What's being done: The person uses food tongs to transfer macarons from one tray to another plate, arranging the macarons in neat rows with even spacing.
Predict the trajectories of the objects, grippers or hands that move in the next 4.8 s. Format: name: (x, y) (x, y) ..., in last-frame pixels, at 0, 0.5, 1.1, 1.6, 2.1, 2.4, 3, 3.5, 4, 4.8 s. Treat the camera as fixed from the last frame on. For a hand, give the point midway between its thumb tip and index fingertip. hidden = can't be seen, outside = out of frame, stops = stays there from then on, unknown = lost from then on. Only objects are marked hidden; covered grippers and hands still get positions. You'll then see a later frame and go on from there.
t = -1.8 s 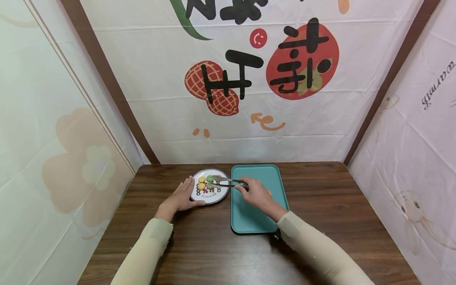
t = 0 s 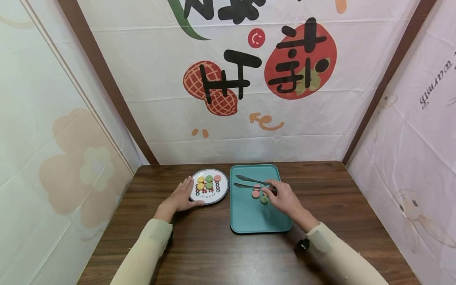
metal food tongs: (254, 184) (264, 184) (271, 185) (273, 187) (272, 188) (273, 189) (274, 190) (274, 188) (265, 188) (253, 186)
pink macaron: (256, 188) (256, 188) (256, 188) (256, 188) (256, 188) (258, 186) (258, 186) (257, 185) (247, 184) (234, 183)
right hand: (253, 186) (263, 186) (270, 189) (272, 190) (271, 191) (272, 192) (274, 193) (272, 192) (264, 192) (251, 189)

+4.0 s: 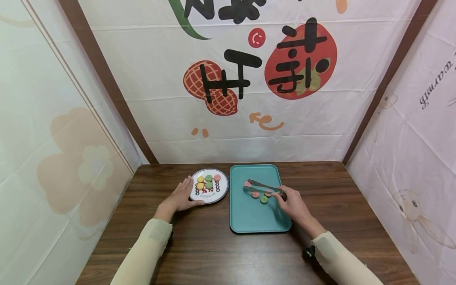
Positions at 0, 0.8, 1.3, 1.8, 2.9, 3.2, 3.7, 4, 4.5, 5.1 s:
metal food tongs: (265, 188) (253, 186) (244, 185) (237, 184) (233, 184) (233, 184) (233, 184) (235, 184) (239, 184) (247, 183)
pink macaron: (247, 184) (234, 183) (226, 182) (220, 182) stops
right hand: (264, 192) (250, 189) (242, 186) (236, 185) (231, 185) (230, 185) (230, 186) (232, 186) (236, 185) (245, 184)

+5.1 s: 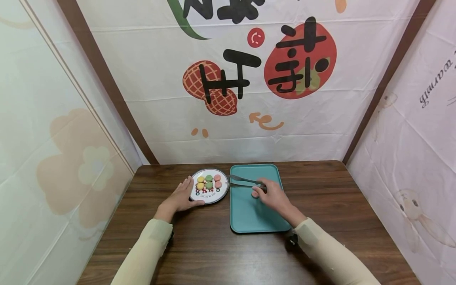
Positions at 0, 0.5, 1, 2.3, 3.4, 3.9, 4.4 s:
metal food tongs: (247, 183) (254, 185) (260, 189) (269, 195) (271, 196) stops
right hand: (245, 184) (252, 188) (258, 193) (267, 198) (270, 199) stops

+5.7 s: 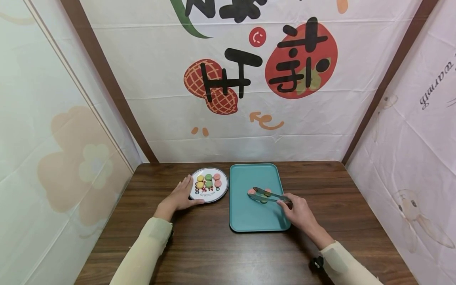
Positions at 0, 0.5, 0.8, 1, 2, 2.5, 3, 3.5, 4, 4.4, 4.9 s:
metal food tongs: (270, 196) (269, 195) (269, 195) (268, 195) (261, 192) (254, 188) (246, 185) (237, 186) (229, 187) (224, 188) (220, 190)
pink macaron: (252, 192) (251, 192) (251, 192) (250, 191) (243, 188) (236, 185) (227, 183) (219, 184) (211, 185) (205, 187) (201, 190)
right hand: (269, 200) (268, 199) (267, 199) (267, 198) (260, 195) (252, 192) (244, 189) (235, 188) (227, 188) (222, 189) (216, 192)

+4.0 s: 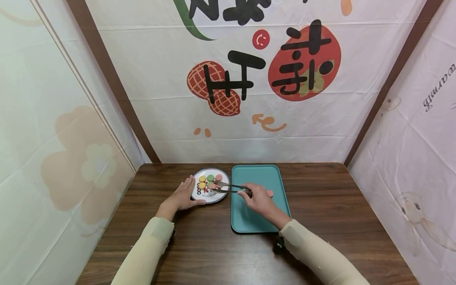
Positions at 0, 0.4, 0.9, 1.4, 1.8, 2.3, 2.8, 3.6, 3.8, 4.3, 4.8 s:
metal food tongs: (232, 188) (227, 190) (222, 192) (220, 193) (221, 193) (222, 192) (233, 188) (250, 188) (254, 188) (263, 192) (272, 196)
pink macaron: (213, 186) (207, 188) (203, 191) stops
right hand: (229, 189) (224, 191) (218, 194) (217, 194) (216, 194) (218, 192) (230, 189) (248, 190) (253, 192) (261, 195) (272, 200)

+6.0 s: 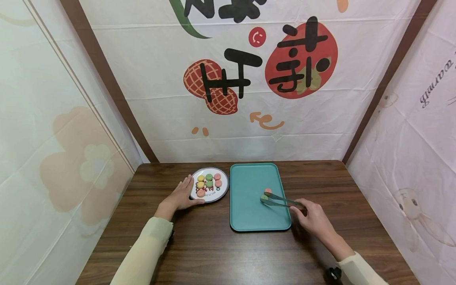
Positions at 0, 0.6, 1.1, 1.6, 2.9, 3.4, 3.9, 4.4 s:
metal food tongs: (283, 202) (283, 203) (279, 202) (272, 199) (253, 191) (245, 189) (241, 190) (235, 190)
green macaron: (264, 198) (264, 198) (260, 197) (254, 194) (235, 188) (226, 187) (222, 188) (217, 189)
right hand: (282, 206) (282, 207) (279, 206) (272, 203) (252, 194) (244, 192) (239, 191) (232, 190)

